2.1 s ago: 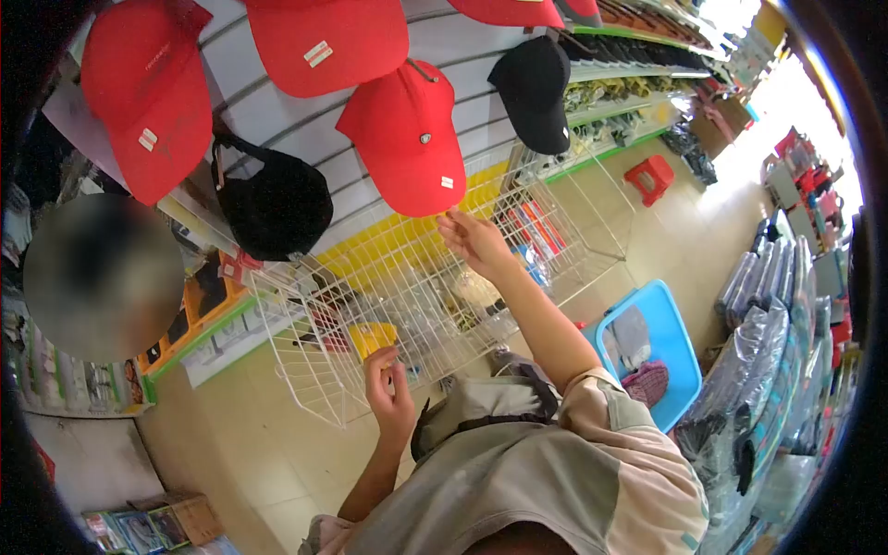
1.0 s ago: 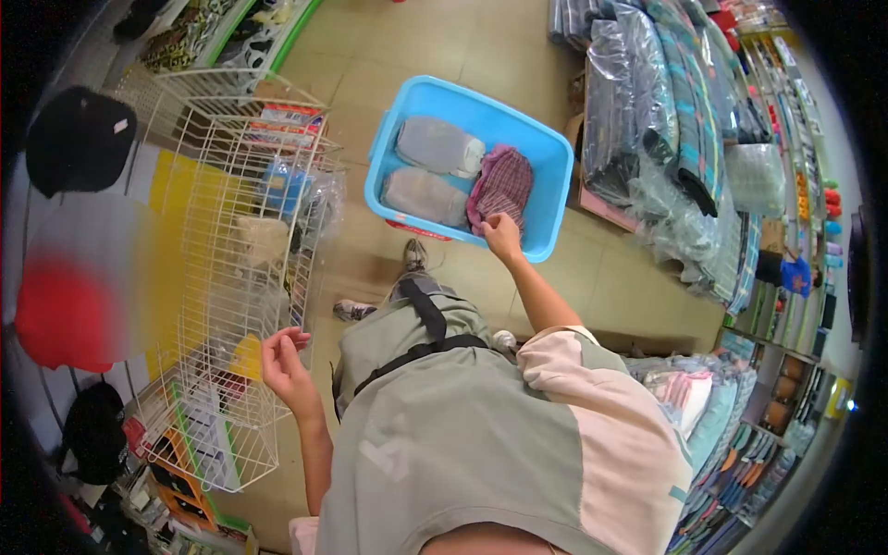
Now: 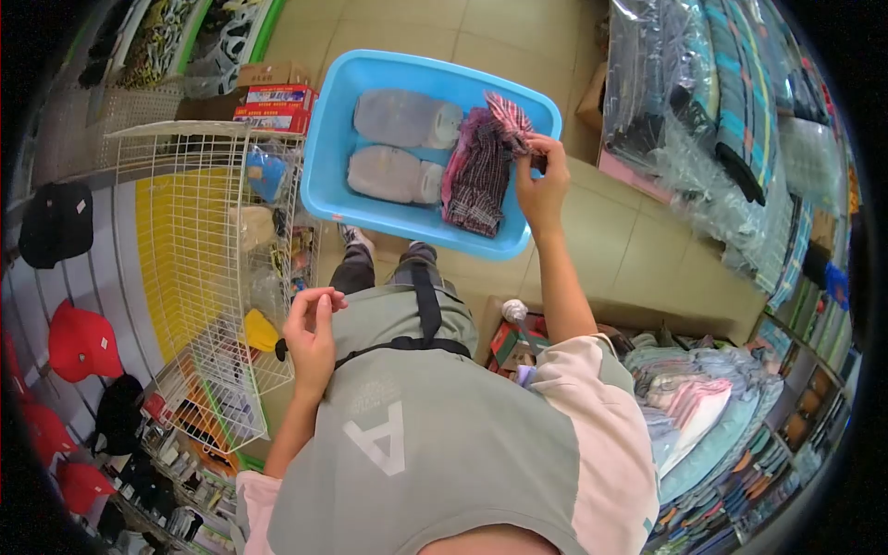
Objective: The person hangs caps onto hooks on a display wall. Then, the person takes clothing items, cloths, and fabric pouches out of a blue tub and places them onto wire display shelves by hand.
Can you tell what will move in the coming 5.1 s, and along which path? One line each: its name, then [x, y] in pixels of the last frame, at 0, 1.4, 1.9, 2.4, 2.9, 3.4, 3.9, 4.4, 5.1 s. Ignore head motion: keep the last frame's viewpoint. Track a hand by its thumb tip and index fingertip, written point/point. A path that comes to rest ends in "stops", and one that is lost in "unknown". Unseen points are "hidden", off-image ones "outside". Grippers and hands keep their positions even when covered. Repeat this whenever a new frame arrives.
red plaid sleeve covers: [509, 125] [453, 164] [374, 211] [371, 211] [376, 210] [362, 222] [389, 257] [386, 238] [435, 240]
left hand: [325, 297]/[333, 292] [391, 240]/[370, 202] [368, 236]/[352, 201] [389, 264]/[355, 187] [383, 258]/[334, 191] [353, 260]/[316, 194] [285, 233]/[353, 213] [288, 276]/[294, 251] [357, 254]/[353, 219]
right hand: [524, 153]/[529, 141] [455, 178]/[459, 168] [390, 210]/[379, 212] [395, 204]/[393, 228] [399, 205]/[398, 228] [384, 233]/[375, 197] [353, 239]/[307, 192] [498, 165]/[399, 145] [552, 235]/[411, 193]

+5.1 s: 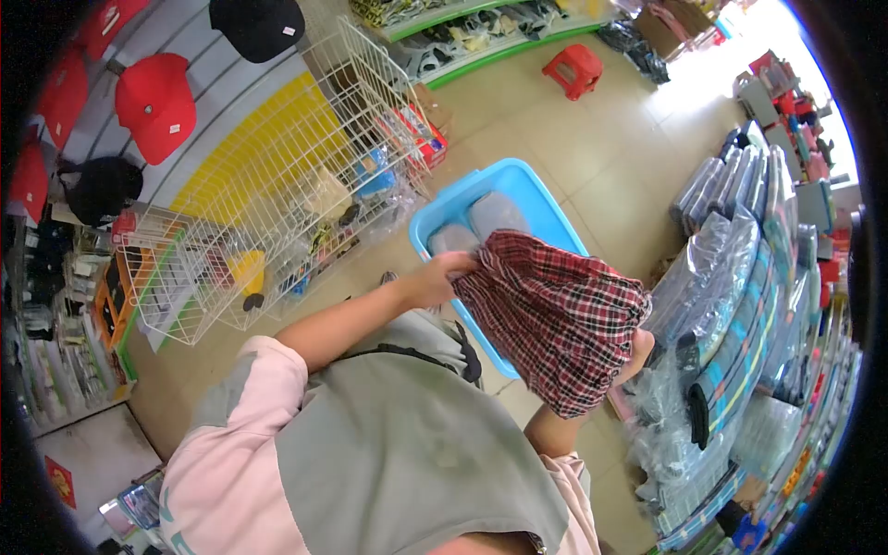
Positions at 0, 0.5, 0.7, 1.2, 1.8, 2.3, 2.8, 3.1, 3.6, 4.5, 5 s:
red plaid sleeve covers: [551, 316] [412, 231] [380, 195] [362, 116] [368, 118] [369, 124] [368, 141] [372, 132] [372, 122] stops
red plaid sleeve covers: [521, 308] [521, 308] [521, 308] [521, 308] [521, 308] [521, 308] [521, 308] [523, 304] [517, 316] [523, 311] [524, 327]
left hand: [473, 290]/[488, 269] [340, 165]/[339, 165] [325, 134]/[323, 137] [337, 89]/[331, 91] [361, 95]/[356, 75] [361, 118]/[359, 100] [359, 119]/[357, 102] [354, 119]/[351, 102] [417, 178]/[422, 162] [474, 261]/[478, 252] [482, 271]/[479, 285]
right hand: [647, 330]/[616, 283] [486, 284]/[483, 277] [437, 251]/[437, 249] [388, 137]/[396, 128] [395, 145]/[399, 144] [387, 128]/[394, 126] [435, 183]/[440, 176] [488, 296]/[505, 298] [495, 327]/[511, 329] [509, 328]/[521, 316] [559, 312]/[565, 308]

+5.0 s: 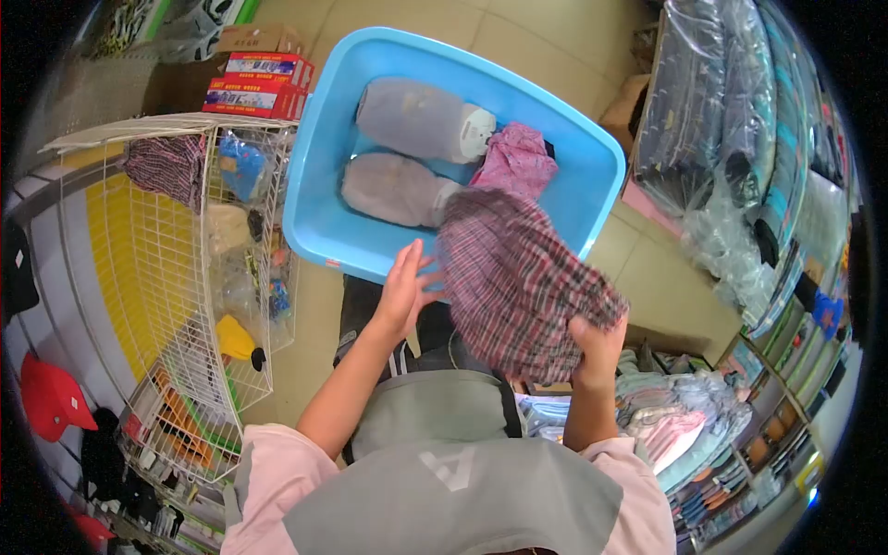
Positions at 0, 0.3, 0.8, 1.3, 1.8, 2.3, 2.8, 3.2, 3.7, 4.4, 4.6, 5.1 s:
red plaid sleeve covers: [520, 289] [467, 325] [334, 259] [177, 251] [183, 200] [175, 204] [167, 199] [178, 205] [159, 204] stops
pink floral sleeve covers: [515, 164] [515, 164] [515, 164] [515, 164] [515, 164] [515, 164] [515, 164] [515, 164] [515, 164] [510, 184] stops
left hand: [413, 242]/[427, 245] [392, 229]/[418, 221] [216, 271]/[211, 243] [114, 249]/[116, 242] [134, 206]/[131, 209] [123, 206]/[109, 212] [163, 191]/[144, 181] [163, 191]/[146, 181] [146, 205]/[124, 195] [362, 310]/[358, 288] [356, 306]/[352, 285] [392, 289]/[392, 271]
right hand: [565, 319]/[573, 291] [542, 377]/[535, 356] [459, 309]/[461, 289] [188, 267]/[178, 244] [189, 236]/[184, 218] [187, 233]/[185, 220] [170, 238]/[167, 228] [224, 244]/[215, 234] [478, 257]/[493, 236] [487, 243]/[491, 223] [496, 236]/[495, 217] [498, 238]/[506, 226]

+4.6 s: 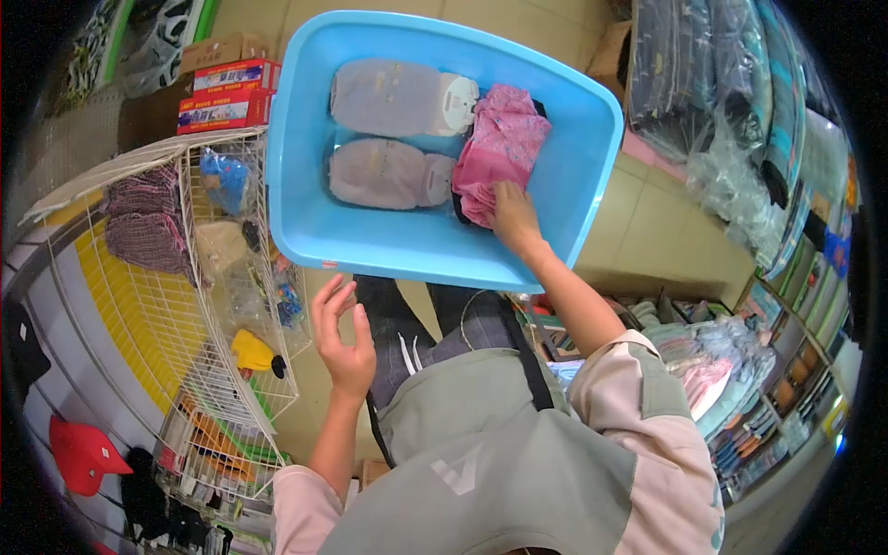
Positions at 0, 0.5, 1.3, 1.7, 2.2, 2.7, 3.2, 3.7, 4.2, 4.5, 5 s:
pink floral sleeve covers: [499, 153] [499, 151] [480, 175] [480, 171] [527, 216] [561, 268] [269, 301] [146, 331] [144, 284] stops
left hand: [359, 308]/[351, 286] [393, 284]/[389, 265] [462, 227]/[466, 228] [469, 231]/[477, 237] [445, 227]/[450, 210] [391, 179]/[425, 156] [175, 306]/[174, 278] [106, 314]/[103, 311] [116, 271]/[105, 283] [115, 276]/[109, 289] [118, 280]/[106, 294]
right hand: [497, 207]/[493, 187] [499, 208]/[506, 195] [489, 243]/[491, 213] [483, 247]/[491, 203] [541, 276]/[560, 242] [710, 402]/[708, 319] [477, 373]/[501, 306] [182, 338]/[177, 319] [181, 287]/[184, 280] [180, 297]/[185, 288] [179, 297]/[188, 289]

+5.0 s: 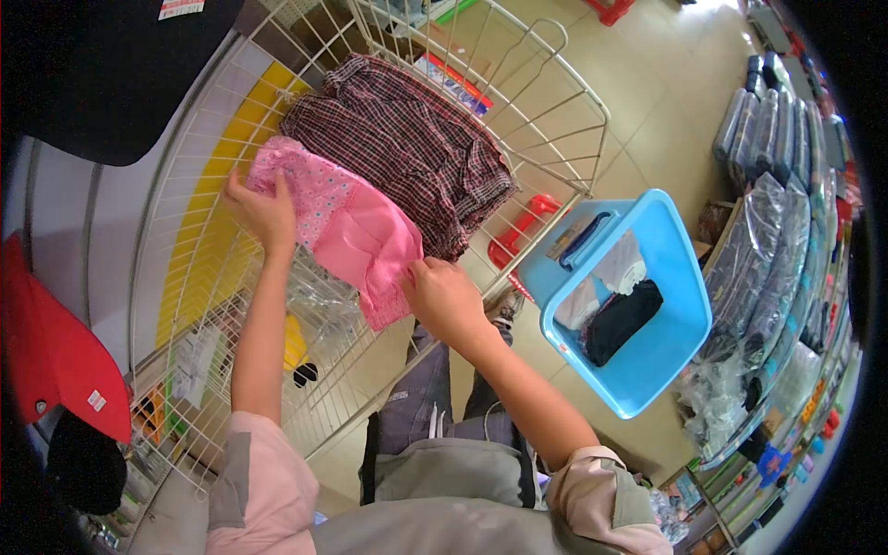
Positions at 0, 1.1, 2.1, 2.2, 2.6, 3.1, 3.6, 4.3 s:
pink floral sleeve covers: [347, 225] [365, 223] [358, 220] stops
left hand: [278, 169]/[240, 165] [383, 203]/[351, 166] [557, 356]/[559, 332] [559, 367]/[561, 345] [563, 384]/[562, 369] [559, 387]/[562, 375] [561, 388]/[562, 378] [611, 387]/[619, 373]
right hand: [406, 279]/[417, 277] [469, 338]/[478, 312] [592, 355]/[600, 348] [595, 355]/[599, 348] [612, 355]/[612, 348] [612, 354]/[617, 345] [597, 354]/[606, 339] [640, 361]/[648, 347]

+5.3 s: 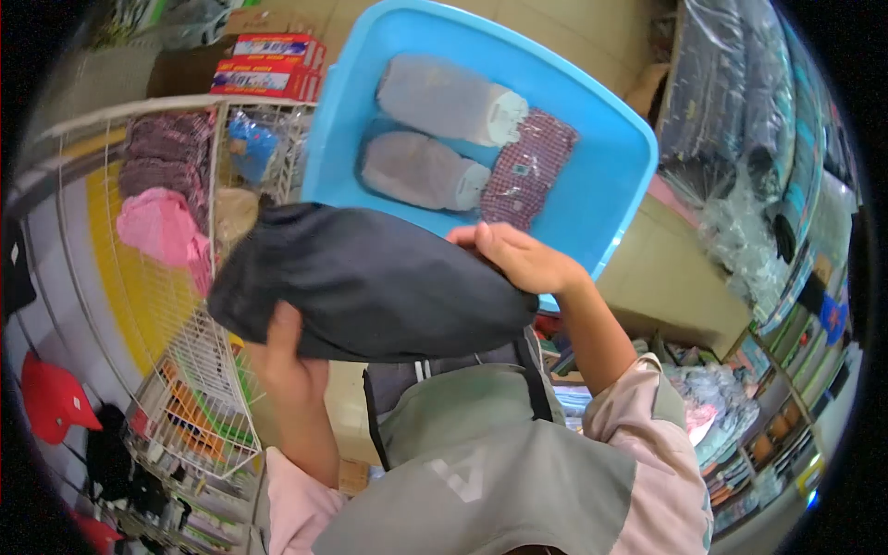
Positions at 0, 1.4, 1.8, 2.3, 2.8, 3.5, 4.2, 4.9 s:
black sleeve covers: [372, 283] [167, 268] [170, 270] [171, 257] [169, 259] [166, 252] stops
checked fabric in clear plastic: [527, 169] [527, 169] [527, 169] [527, 169] [527, 169] [528, 169] [540, 177] [552, 201]
left hand: [267, 306]/[260, 261] [132, 255]/[137, 254] [156, 252]/[137, 245] [178, 230]/[154, 226] [171, 241]/[150, 236] [241, 300]/[237, 283] [467, 280]/[464, 260] [577, 274]/[556, 220]
right hand: [465, 232]/[441, 257] [186, 296]/[179, 273] [173, 302]/[166, 278] [207, 290]/[195, 277] [485, 224]/[485, 216] [520, 229]/[521, 233] [567, 234]/[570, 233] [572, 233]/[569, 239]

